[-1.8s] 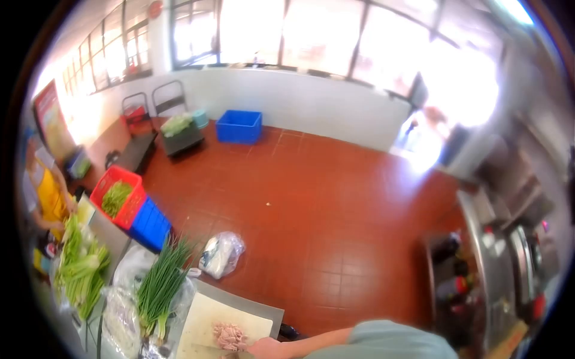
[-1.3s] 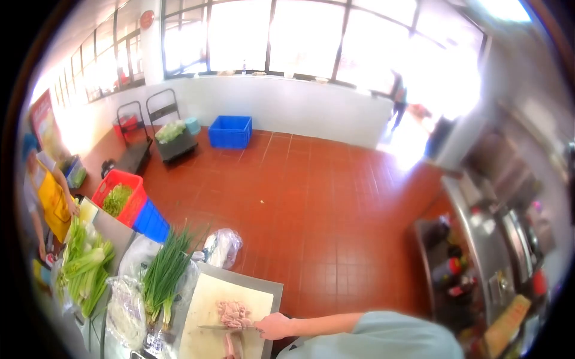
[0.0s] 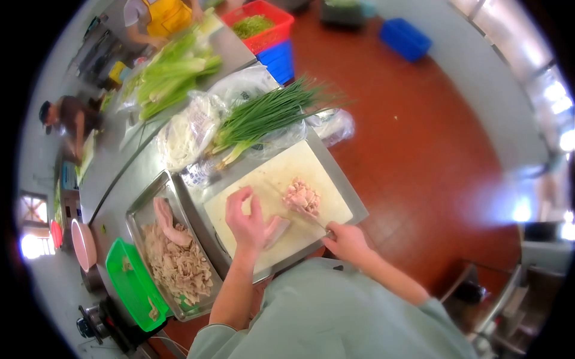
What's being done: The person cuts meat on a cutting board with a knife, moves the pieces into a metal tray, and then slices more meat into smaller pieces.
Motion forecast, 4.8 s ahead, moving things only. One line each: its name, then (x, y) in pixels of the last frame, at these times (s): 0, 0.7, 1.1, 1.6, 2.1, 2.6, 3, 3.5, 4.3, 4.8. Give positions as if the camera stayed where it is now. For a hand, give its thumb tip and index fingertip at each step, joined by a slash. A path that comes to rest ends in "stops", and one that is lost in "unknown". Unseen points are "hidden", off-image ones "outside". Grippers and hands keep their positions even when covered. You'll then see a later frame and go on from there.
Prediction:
steel cleaver: (301, 212) (327, 203) (309, 204) (215, 233) (210, 234) (316, 205) stops
pile of chopped pork pieces: (302, 197) (305, 197) (296, 190) (195, 219) (167, 263) hidden hidden hidden hidden hidden
left hand: (259, 199)/(251, 192) (311, 212)/(300, 179) (306, 204)/(290, 180) (202, 226)/(177, 216) (169, 276)/(161, 274) (238, 237)/(230, 228) (281, 231)/(272, 220) (286, 230)/(272, 221) (282, 230)/(271, 217) (276, 230)/(269, 218)
right hand: (326, 238)/(328, 232) (336, 236)/(335, 235) (320, 234)/(319, 230) (232, 255)/(230, 250) (232, 256)/(236, 250) (330, 235)/(334, 230) (327, 238)/(330, 234) stops

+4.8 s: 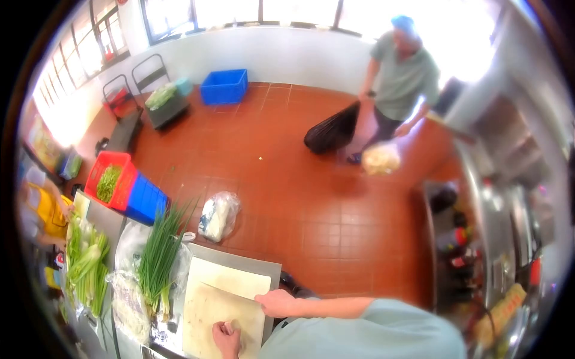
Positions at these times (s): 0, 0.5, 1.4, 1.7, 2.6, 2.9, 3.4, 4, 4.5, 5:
short strip of pork belly: (229, 334) (231, 331) (229, 331) (230, 333) (231, 322) (230, 320) (230, 321) (232, 319) (237, 319) (236, 324)
left hand: (236, 329)/(224, 326) (238, 331)/(225, 325) (238, 327)/(223, 322) (235, 328)/(223, 323) (236, 320)/(227, 313) (231, 320)/(222, 314) (234, 324)/(230, 320) stops

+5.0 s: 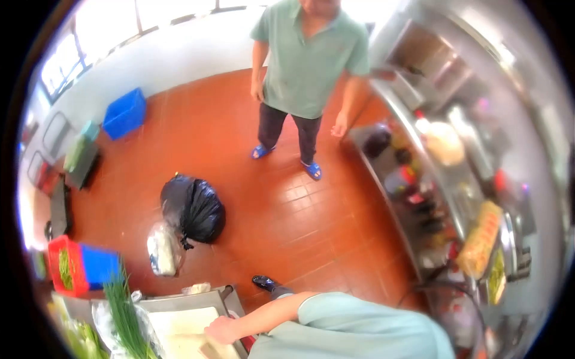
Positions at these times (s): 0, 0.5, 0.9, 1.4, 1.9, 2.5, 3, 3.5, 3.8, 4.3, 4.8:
steel cleaver: (195, 329) (207, 327) (192, 268) (200, 315) (199, 317) (198, 317) (198, 317) (198, 311) (187, 285) (172, 334) (172, 334)

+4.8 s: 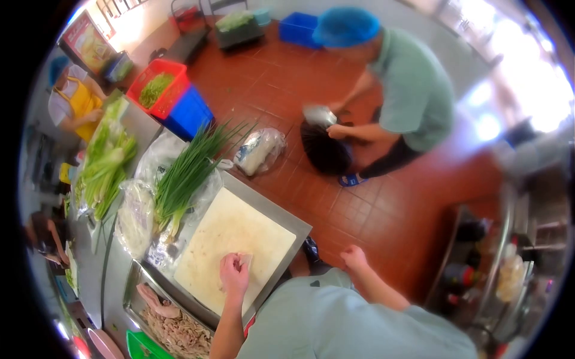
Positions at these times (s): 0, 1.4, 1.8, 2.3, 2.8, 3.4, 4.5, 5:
steel cleaver: (321, 116) (321, 116) (321, 116) (241, 228) (257, 241) stops
left hand: (243, 263)/(238, 262) (239, 278)/(235, 276) (239, 280)/(233, 276) (240, 275)/(236, 271) stops
right hand: (341, 253)/(342, 253) (332, 246)/(334, 243) (247, 209)/(240, 202) (266, 242)/(269, 236) (285, 269)/(285, 256) stops

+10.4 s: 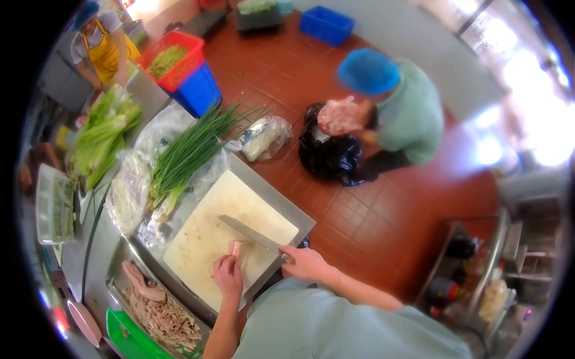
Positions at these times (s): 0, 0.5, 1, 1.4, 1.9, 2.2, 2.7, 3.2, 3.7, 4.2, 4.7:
steel cleaver: (252, 233) (252, 234) (255, 235) (254, 235) (254, 235) (252, 234) (251, 232) (237, 247) (239, 246) (216, 235) (246, 248)
short strip of pork belly: (234, 253) (234, 253) (233, 253) (232, 254) (233, 253) (232, 255) (225, 258) (222, 265) stops
left hand: (237, 263)/(234, 258) (236, 263)/(234, 258) (236, 264)/(234, 259) (235, 264)/(233, 260) (236, 264)/(234, 259) (236, 263)/(233, 258) (233, 260)/(230, 256) (238, 252)/(236, 249) (241, 250)/(242, 243) stops
right hand: (285, 266)/(282, 253) (286, 264)/(282, 253) (287, 265)/(283, 254) (286, 266)/(281, 253) (285, 265)/(281, 252) (282, 263)/(283, 249) (283, 258)/(283, 249) (274, 266)/(274, 259) (278, 270)/(279, 263) (257, 255)/(258, 250) (282, 270)/(279, 261)

